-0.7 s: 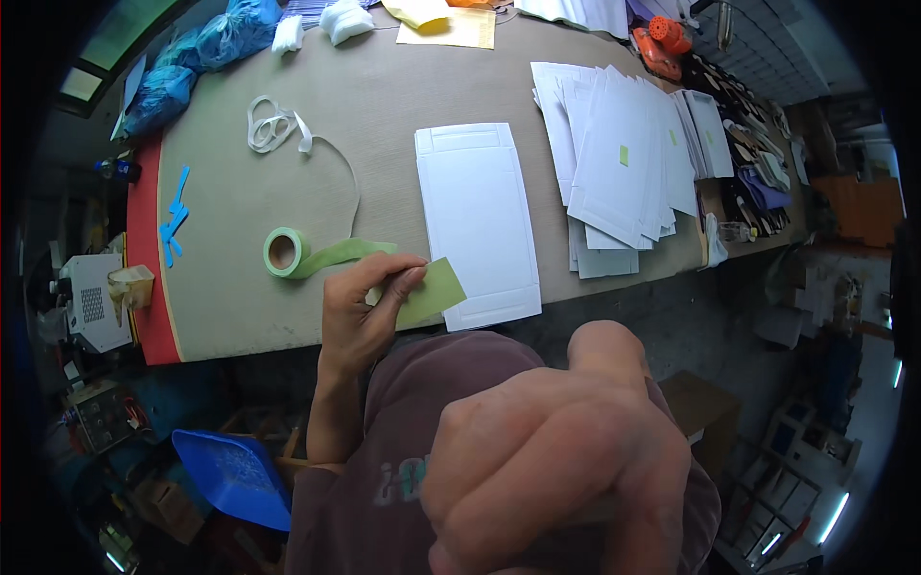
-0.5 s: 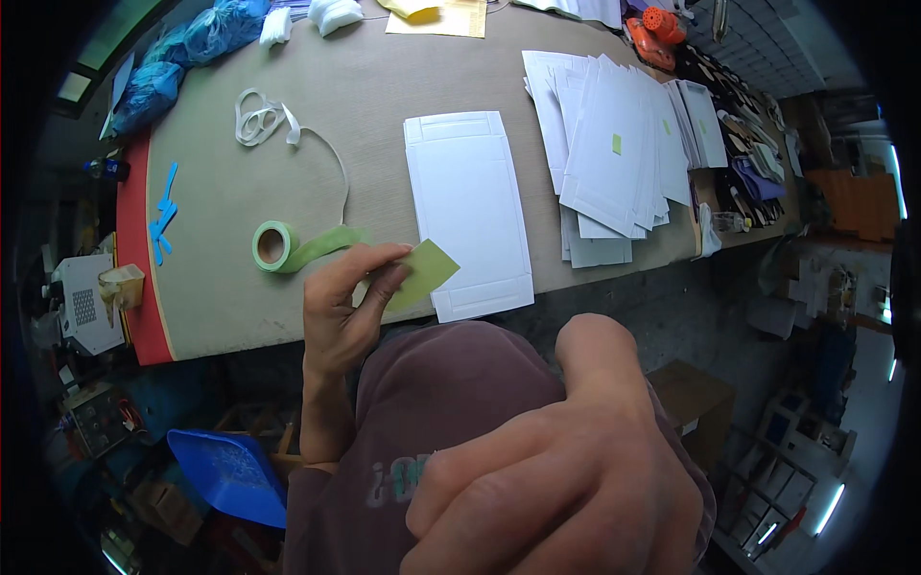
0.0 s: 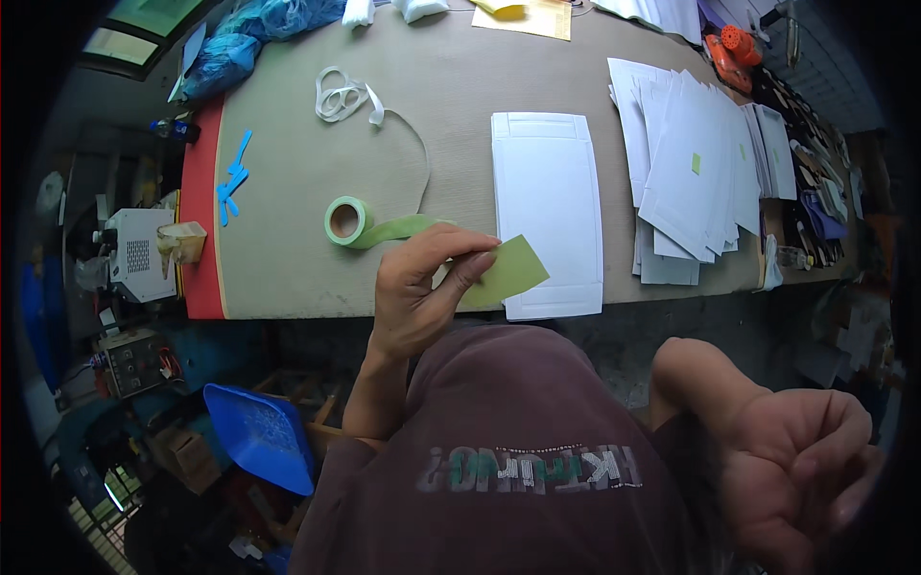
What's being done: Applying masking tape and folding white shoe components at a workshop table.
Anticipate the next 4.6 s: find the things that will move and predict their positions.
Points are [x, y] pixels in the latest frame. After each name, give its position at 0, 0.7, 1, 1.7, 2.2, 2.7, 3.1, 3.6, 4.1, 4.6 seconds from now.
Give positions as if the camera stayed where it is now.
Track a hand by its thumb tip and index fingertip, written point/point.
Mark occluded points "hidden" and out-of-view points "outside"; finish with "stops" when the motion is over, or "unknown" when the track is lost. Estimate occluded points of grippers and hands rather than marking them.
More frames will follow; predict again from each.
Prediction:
green masking tape strip: [507, 272] [502, 281] [507, 267] [501, 281] [459, 290] [512, 265] [522, 322] [490, 278] [500, 271] [465, 255]
white creased sheet: [548, 211] [548, 211] [548, 211] [548, 211] [543, 213] [689, 167] [689, 167] [689, 167] hidden hidden
white creased sheet: hidden hidden hidden hidden hidden [551, 211] [551, 211] [549, 208] [665, 155] [665, 155]
left hand: [488, 264]/[497, 247] [481, 277]/[486, 254] [478, 275]/[484, 244] [497, 261]/[503, 244] [448, 322]/[444, 319] [499, 266]/[500, 259] [527, 308]/[529, 258] [477, 306]/[472, 272] [506, 257]/[512, 244] [463, 260]/[461, 243]

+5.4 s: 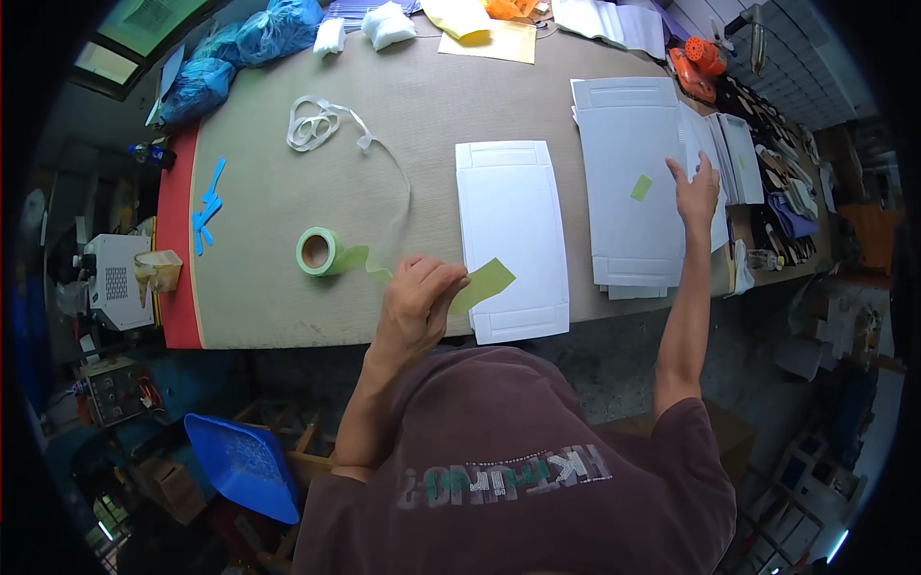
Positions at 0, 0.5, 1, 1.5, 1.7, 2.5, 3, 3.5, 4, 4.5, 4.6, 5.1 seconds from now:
green masking tape strip: [484, 283] [466, 299] [435, 298] [466, 286] [453, 291] [524, 339] [445, 283] [440, 297] [497, 297] [496, 305] [538, 350] [502, 293]
green masking tape roll: [318, 252] [318, 252] [322, 251] [324, 252] [324, 252] [324, 252] [324, 252] [324, 252] [324, 252] [324, 252] [338, 250] [342, 249]
white creased sheet: [633, 181] [653, 174] [653, 174] hidden hidden hidden hidden hidden hidden hidden hidden hidden
white creased sheet: [514, 237] [514, 237] [504, 233] [650, 173] [650, 173] [650, 173] hidden hidden hidden hidden hidden hidden
white creased sheet: hidden hidden hidden [509, 230] [509, 230] [534, 229] [667, 170] [667, 170] hidden hidden hidden hidden
white creased sheet: hidden hidden hidden hidden hidden hidden hidden hidden [508, 234] [508, 234] [507, 234] [634, 188]
left hand: [461, 292]/[466, 283] [458, 298]/[459, 282] [424, 297]/[431, 285] [456, 275]/[456, 263] [433, 267]/[435, 259] [508, 331]/[516, 328] [453, 276]/[455, 265] [422, 290]/[421, 283] [480, 289]/[481, 277] [475, 325]/[477, 313] [514, 356]/[525, 346] [490, 293]/[493, 279]
right hand: [635, 186]/[659, 166] [585, 281]/[581, 273] [523, 221]/[556, 214] [493, 298]/[497, 293] [482, 278]/[483, 269] [561, 208]/[589, 205] [537, 286]/[537, 282] [533, 230]/[564, 217] [513, 277]/[502, 256] [521, 231]/[552, 225] [512, 232]/[547, 224] [669, 169]/[705, 163]

